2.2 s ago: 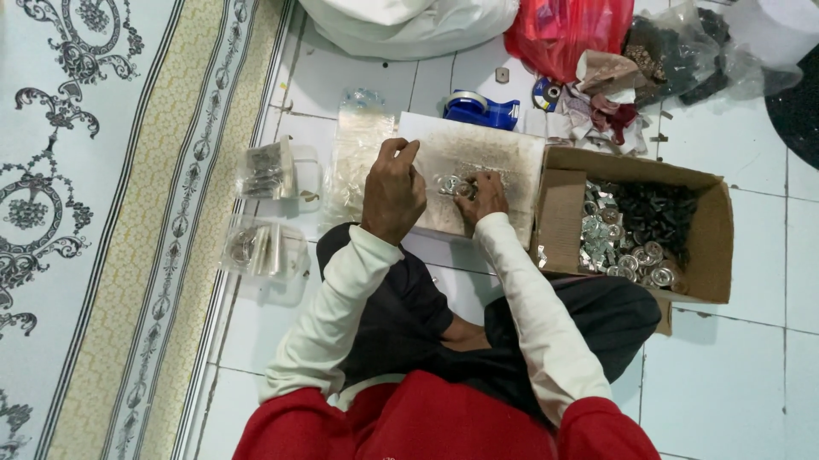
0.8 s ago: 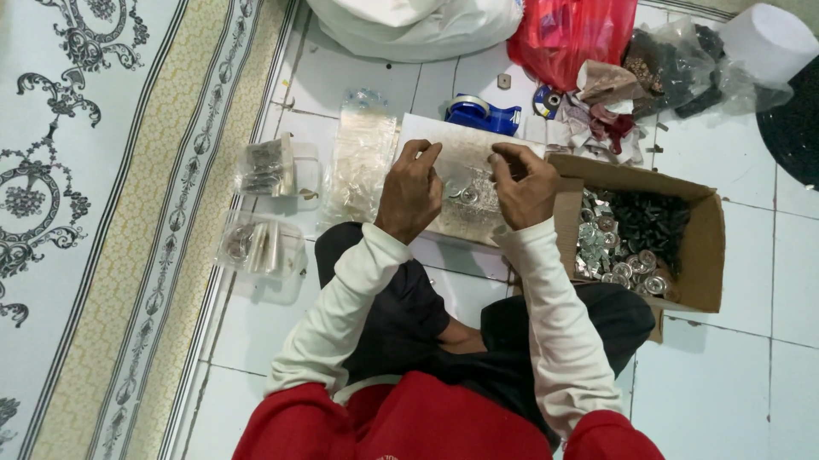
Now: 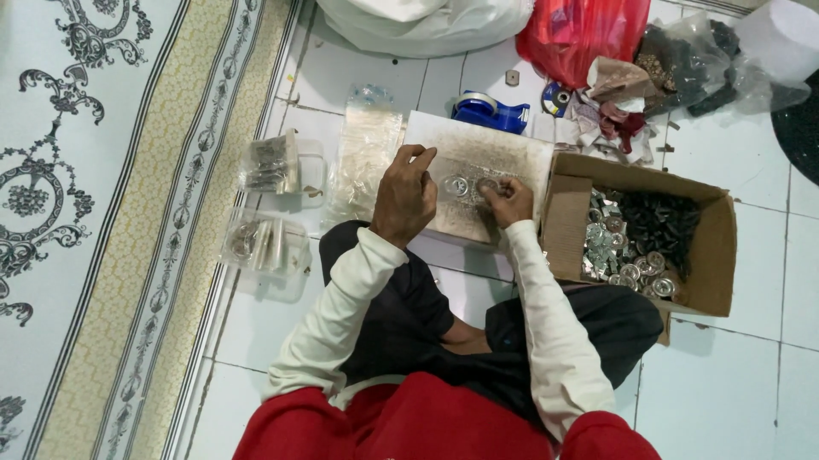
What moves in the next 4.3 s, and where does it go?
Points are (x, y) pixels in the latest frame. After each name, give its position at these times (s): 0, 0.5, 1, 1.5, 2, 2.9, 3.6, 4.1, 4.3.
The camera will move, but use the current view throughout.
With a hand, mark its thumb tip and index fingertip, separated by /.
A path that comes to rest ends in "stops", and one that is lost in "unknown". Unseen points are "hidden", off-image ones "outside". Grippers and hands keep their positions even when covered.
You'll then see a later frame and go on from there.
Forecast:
small clear plastic bag: (444, 181) (454, 195) (447, 177) (444, 179) (457, 181) (444, 179) (444, 180) (458, 190) (446, 192)
round silver metal disc: (486, 187) (457, 174) hidden hidden hidden hidden hidden hidden hidden
round silver metal disc: (458, 185) (458, 185) (458, 185) (463, 184) (496, 171) hidden hidden hidden hidden
left hand: (423, 178)/(435, 152) (446, 184)/(456, 157) (422, 177)/(435, 151) (422, 177)/(434, 151) (431, 180)/(445, 155) (421, 181)/(431, 156) (422, 185)/(435, 160) (439, 187)/(452, 161) (429, 184)/(443, 160)
right hand: (484, 185)/(497, 181) (456, 181)/(468, 167) (468, 187)/(465, 164) (458, 194)/(461, 178) (501, 168)/(506, 159) (468, 180)/(477, 162) (458, 192)/(466, 184) (462, 180)/(476, 172) (452, 187)/(448, 182)

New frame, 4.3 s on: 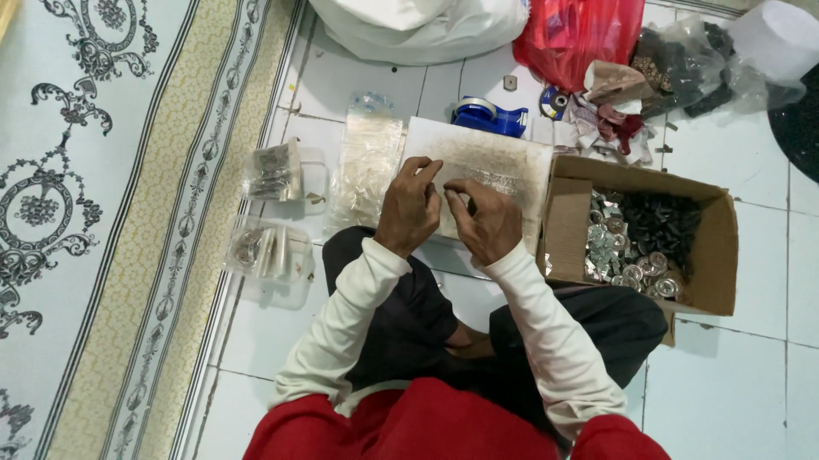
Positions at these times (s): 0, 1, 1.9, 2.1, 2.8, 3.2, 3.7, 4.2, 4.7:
small clear plastic bag: (445, 195) (486, 201) (495, 205) (494, 204) (491, 210) (502, 155) (472, 199) (468, 196) (465, 201)
left hand: (429, 187)/(442, 163) (469, 179)/(461, 182) (477, 208)/(485, 190) (477, 192)/(476, 195) (477, 179)/(491, 161) (490, 127)/(500, 119) (458, 261)/(461, 250) (465, 191)/(472, 158) (448, 222)/(454, 194)
right hand: (451, 190)/(448, 185) (515, 184)/(514, 179) (513, 206)/(523, 201) (520, 198)/(526, 195) (519, 193)/(521, 184) (536, 136)/(537, 128) (479, 259)/(484, 250) (479, 191)/(478, 158) (476, 219)/(476, 190)

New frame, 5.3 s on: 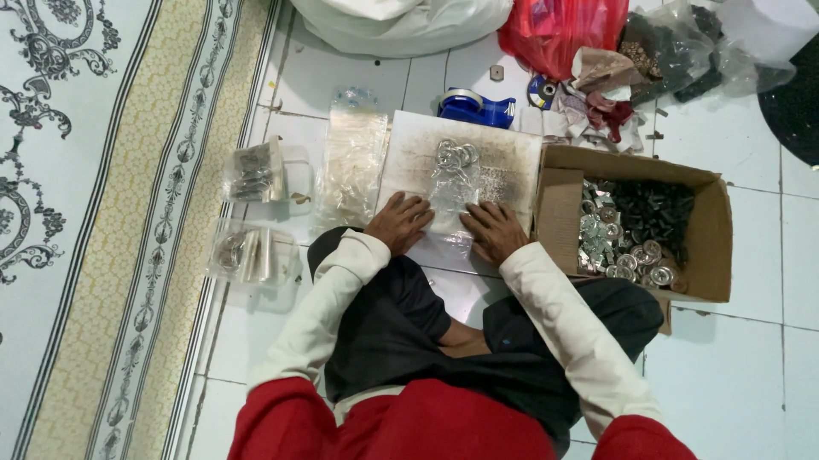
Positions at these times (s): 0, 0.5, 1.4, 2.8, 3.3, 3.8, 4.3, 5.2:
small clear plastic bag: (452, 192) (456, 178) stops
left hand: (424, 234)/(435, 214) (436, 208)/(430, 210) (436, 216)/(439, 215) (436, 208)/(437, 199) (435, 215)/(440, 212) (444, 212)/(442, 208) (442, 208)/(439, 204) (437, 210)/(441, 204)
right hand: (469, 243)/(458, 215) (475, 212)/(477, 194) (473, 220)/(469, 205) (471, 212)/(475, 203) (468, 212)/(464, 209) stops

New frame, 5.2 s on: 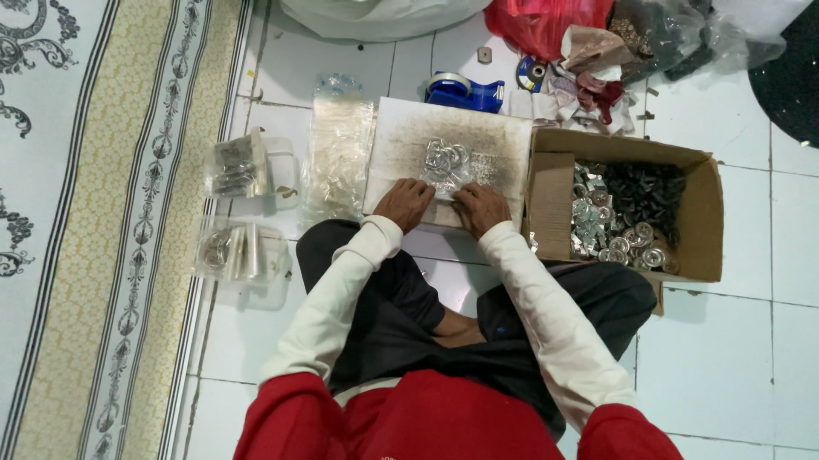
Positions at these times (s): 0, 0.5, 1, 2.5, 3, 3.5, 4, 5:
left hand: (426, 200)/(430, 194) (426, 195)/(427, 189) (425, 194)/(423, 186) (450, 215)/(456, 192) stops
right hand: (453, 204)/(454, 197) (461, 199)/(458, 195) (458, 200)/(463, 193) (506, 86)/(500, 81) (498, 87)/(494, 83) (508, 76)/(515, 80) (501, 88)/(519, 84) (505, 77)/(523, 74)

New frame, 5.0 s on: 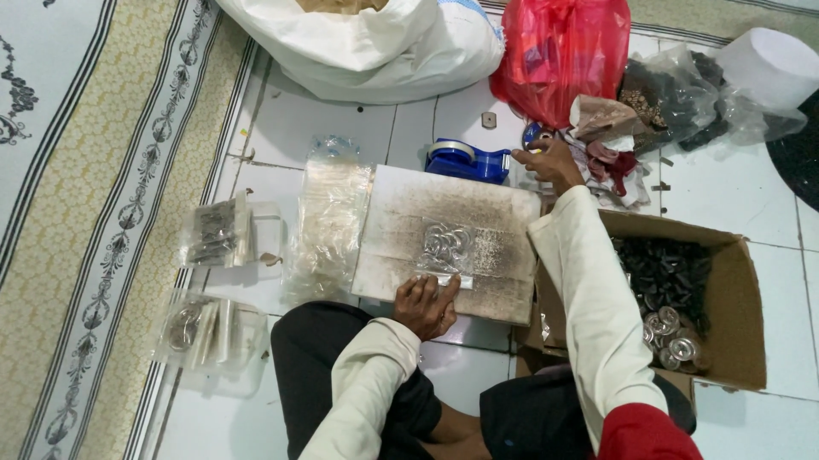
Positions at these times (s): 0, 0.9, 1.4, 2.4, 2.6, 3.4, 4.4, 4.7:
small clear plastic bag: (447, 252) (444, 253) (441, 253) (441, 249) (441, 248) (449, 253) (473, 265) (471, 265)
left hand: (451, 305)/(459, 277) (453, 300)/(461, 274) (456, 300)/(461, 279) (460, 300)/(451, 288) (460, 301)/(451, 287) (451, 291)/(451, 270) (445, 243)/(440, 246) (443, 248)/(443, 246)
right hand: (513, 152)/(531, 147) (465, 238)/(455, 206) (459, 273)/(449, 244) (455, 268)/(455, 238) (455, 259)/(462, 226) (484, 286)/(495, 274) (479, 280)/(487, 282) (477, 282)/(487, 283)

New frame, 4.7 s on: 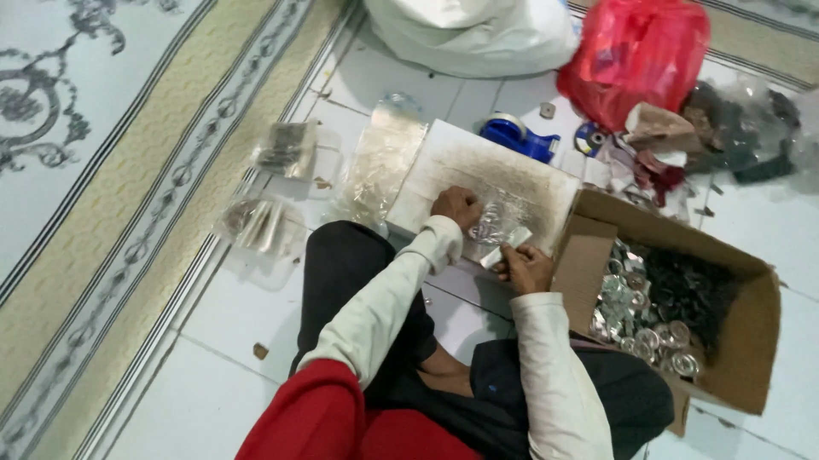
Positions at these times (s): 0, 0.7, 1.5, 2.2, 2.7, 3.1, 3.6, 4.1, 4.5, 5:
small clear plastic bag: (499, 230) (359, 224) hidden hidden hidden hidden hidden hidden hidden hidden
left hand: (477, 208)/(478, 208) (334, 205)/(337, 206) (306, 206)/(308, 201) (421, 231)/(430, 214) (417, 231)/(429, 214) (415, 229)/(427, 215) (437, 222)/(442, 215) (632, 303)/(640, 298) (682, 320)/(667, 319) (664, 322)/(668, 311)
right hand: (501, 245)/(510, 250) (363, 233)/(373, 235) (318, 226)/(323, 222) (483, 268)/(493, 255) (486, 267)/(495, 256) (485, 267)/(495, 256) (505, 269)/(507, 259) (685, 320)/(694, 310) (679, 332)/(684, 330) (680, 332)/(684, 330)

